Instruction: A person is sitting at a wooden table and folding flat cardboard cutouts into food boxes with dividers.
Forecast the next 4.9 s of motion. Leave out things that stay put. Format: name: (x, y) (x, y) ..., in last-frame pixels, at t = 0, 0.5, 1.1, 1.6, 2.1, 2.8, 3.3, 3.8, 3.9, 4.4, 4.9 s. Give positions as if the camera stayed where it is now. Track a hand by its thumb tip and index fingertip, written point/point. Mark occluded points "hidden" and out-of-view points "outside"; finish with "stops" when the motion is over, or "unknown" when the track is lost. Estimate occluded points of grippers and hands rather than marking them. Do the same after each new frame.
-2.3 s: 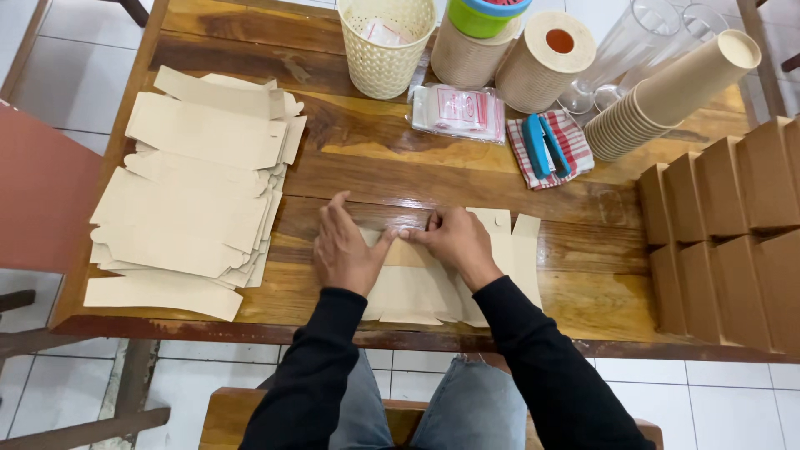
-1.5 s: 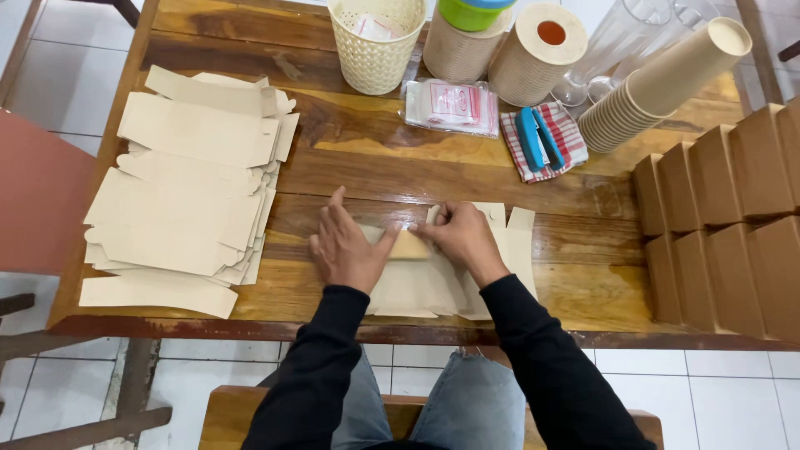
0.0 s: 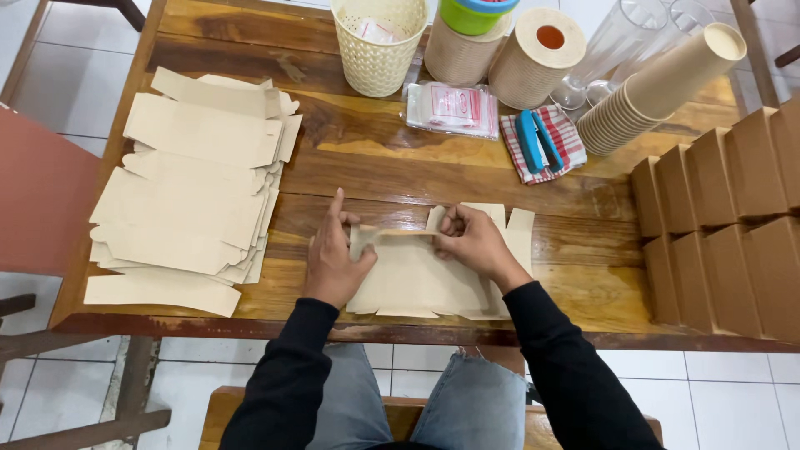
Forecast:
tan cardboard box cutout: (438, 270) (439, 269) (420, 266) stops
left hand: (365, 252)/(337, 192) (392, 260)/(344, 192) (373, 259)/(384, 256) (380, 263)/(403, 246) (392, 262)/(399, 251) (409, 230)/(389, 249) (404, 226)/(390, 243) (406, 227)/(389, 241) (405, 227)/(388, 242) (395, 247)/(382, 221) (394, 279)/(412, 263)
right hand: (429, 242)/(440, 232) (449, 247)/(453, 234) (436, 259)/(419, 208) (439, 255)/(422, 237) (419, 231)/(439, 230) (419, 230)/(443, 232) (426, 230)/(445, 229) (425, 228)/(442, 226) (428, 224)/(443, 225) (430, 225)/(444, 226) (475, 254)/(476, 234)

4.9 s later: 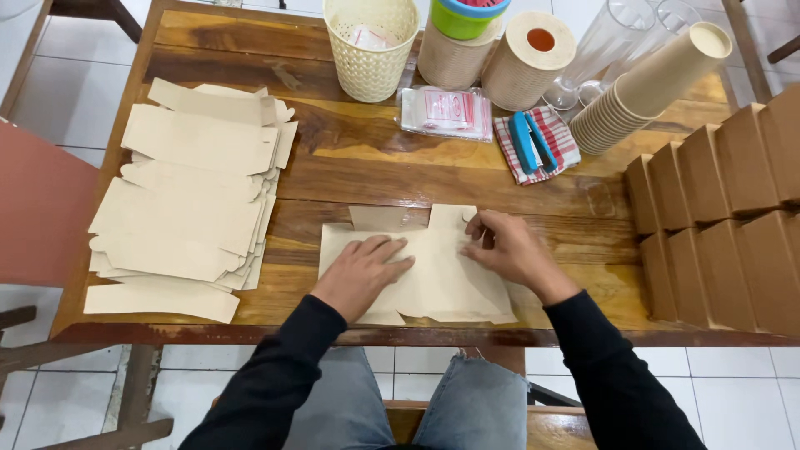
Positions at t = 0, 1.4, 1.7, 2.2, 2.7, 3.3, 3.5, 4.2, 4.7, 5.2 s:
tan cardboard box cutout: (416, 267) (387, 273) stops
left hand: (391, 281)/(409, 265) (420, 250)/(409, 243) (420, 233)/(407, 225) (412, 232)/(393, 223) (408, 233)/(391, 226) (418, 233)/(404, 228) (410, 231)/(393, 223) (409, 234)/(404, 231) (397, 252)/(390, 195) (418, 274)/(415, 257)
right hand: (470, 254)/(471, 234) (434, 230)/(450, 232) (433, 229)/(451, 229) (444, 231)/(461, 231) (455, 232)/(468, 231) (435, 234)/(458, 234) (451, 233)/(469, 231) (456, 237)/(469, 232) (455, 241)/(451, 228) (460, 246)/(467, 219)

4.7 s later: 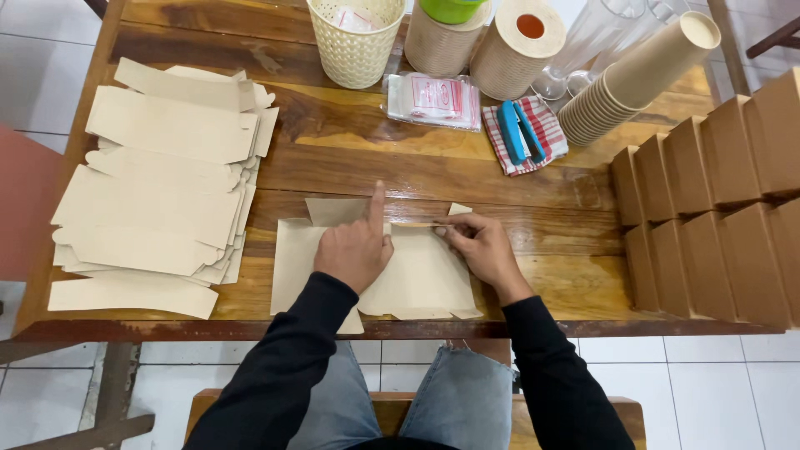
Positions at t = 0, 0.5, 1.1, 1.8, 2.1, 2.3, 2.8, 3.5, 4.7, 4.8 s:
tan cardboard box cutout: (372, 267) (372, 267) (356, 264) (355, 265) (355, 265) (353, 265) (355, 267) (353, 267) (377, 258) (378, 257)
left hand: (383, 244)/(377, 186) (405, 266)/(402, 249) (394, 274)/(396, 245) (437, 253)/(432, 243) (439, 232)/(421, 231) (437, 228)/(417, 221) (438, 227)/(418, 221) (410, 270)/(410, 250) (378, 287)/(363, 245) (385, 290)/(364, 245)
right hand: (443, 233)/(439, 220) (448, 238)/(455, 211) (447, 245)/(452, 205) (451, 232)/(460, 224) (446, 228)/(457, 223) (448, 231)/(459, 225) (456, 232)/(468, 225) (456, 252)/(463, 221) (487, 222)/(488, 211) (493, 219)/(494, 210)

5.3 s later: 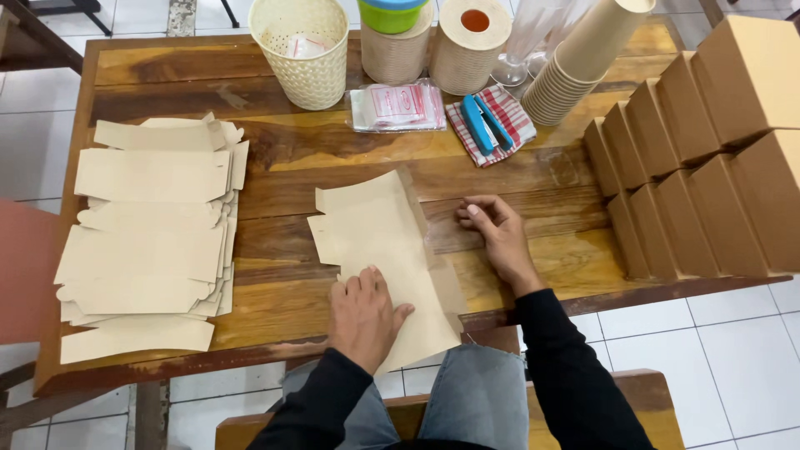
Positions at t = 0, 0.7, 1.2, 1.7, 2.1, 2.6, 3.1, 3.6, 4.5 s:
tan cardboard box cutout: (388, 269) (385, 271) (386, 274) (389, 273) (389, 273) (387, 281) (391, 276) (390, 276) (394, 288)
left hand: (414, 306)/(368, 270) (351, 277)/(301, 242) (306, 246)/(300, 222) (313, 182)/(317, 180) (324, 192)/(331, 187) (325, 219)/(327, 204) (330, 211)/(323, 195) (327, 206)/(322, 191) (334, 225)/(336, 207)
right hand: (470, 208)/(466, 203) (456, 243)/(444, 212) (451, 237)/(434, 222) (402, 183)/(408, 165) (403, 180)/(408, 156) (407, 195)/(407, 174) (415, 210)/(398, 168) (416, 217)/(398, 158) (412, 213)/(418, 187)

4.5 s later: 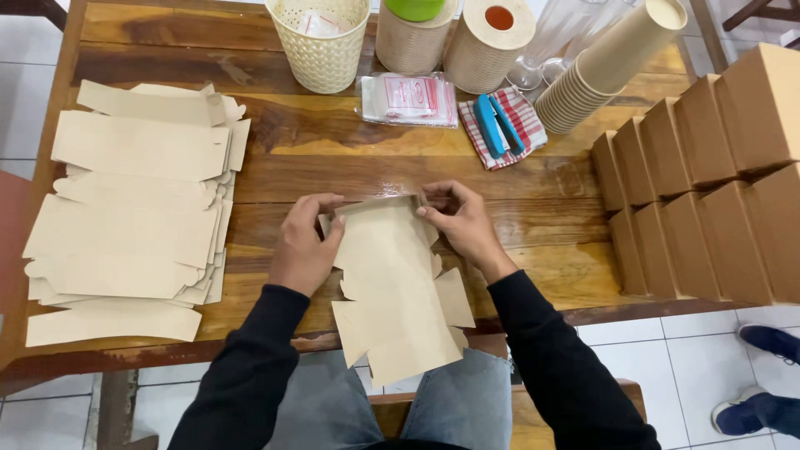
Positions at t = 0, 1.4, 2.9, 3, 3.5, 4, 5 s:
tan cardboard box cutout: (395, 288) (392, 300) stops
left hand: (339, 218)/(343, 200) (411, 214)/(411, 202) (411, 214)/(409, 205) (404, 214)/(409, 207) (410, 215)/(410, 203) (410, 214)/(409, 202) (413, 222)/(399, 192)
right hand: (418, 211)/(426, 185) (426, 214)/(430, 199) stops

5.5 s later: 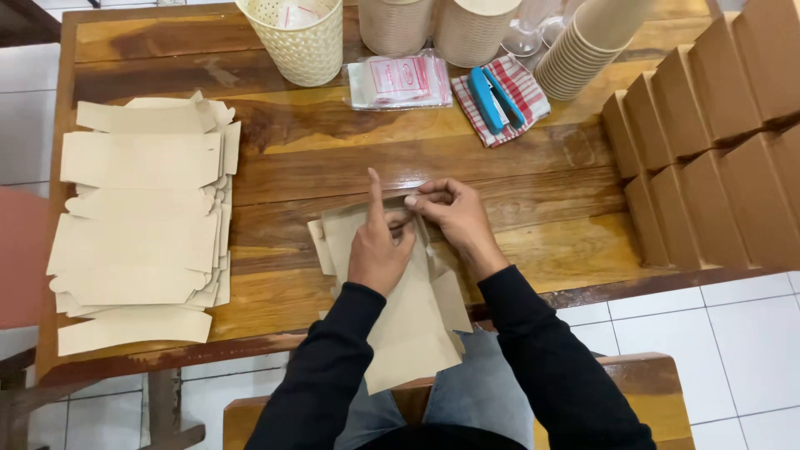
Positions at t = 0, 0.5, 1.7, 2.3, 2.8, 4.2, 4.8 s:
tan cardboard box cutout: (395, 291) (385, 292) (375, 296) (378, 296) (376, 296) (385, 285) (386, 286)
left hand: (408, 227)/(369, 171) (333, 227)/(323, 213) (298, 231)/(272, 208) (312, 228)/(309, 218) (319, 224)/(313, 215) (322, 216)/(321, 186) (323, 221)/(318, 168)
right hand: (407, 201)/(422, 188) (400, 205)/(411, 193) (327, 231)/(329, 224) (331, 226)/(332, 220) (329, 230)/(331, 220) (420, 202)/(417, 186) (425, 195)/(416, 185)

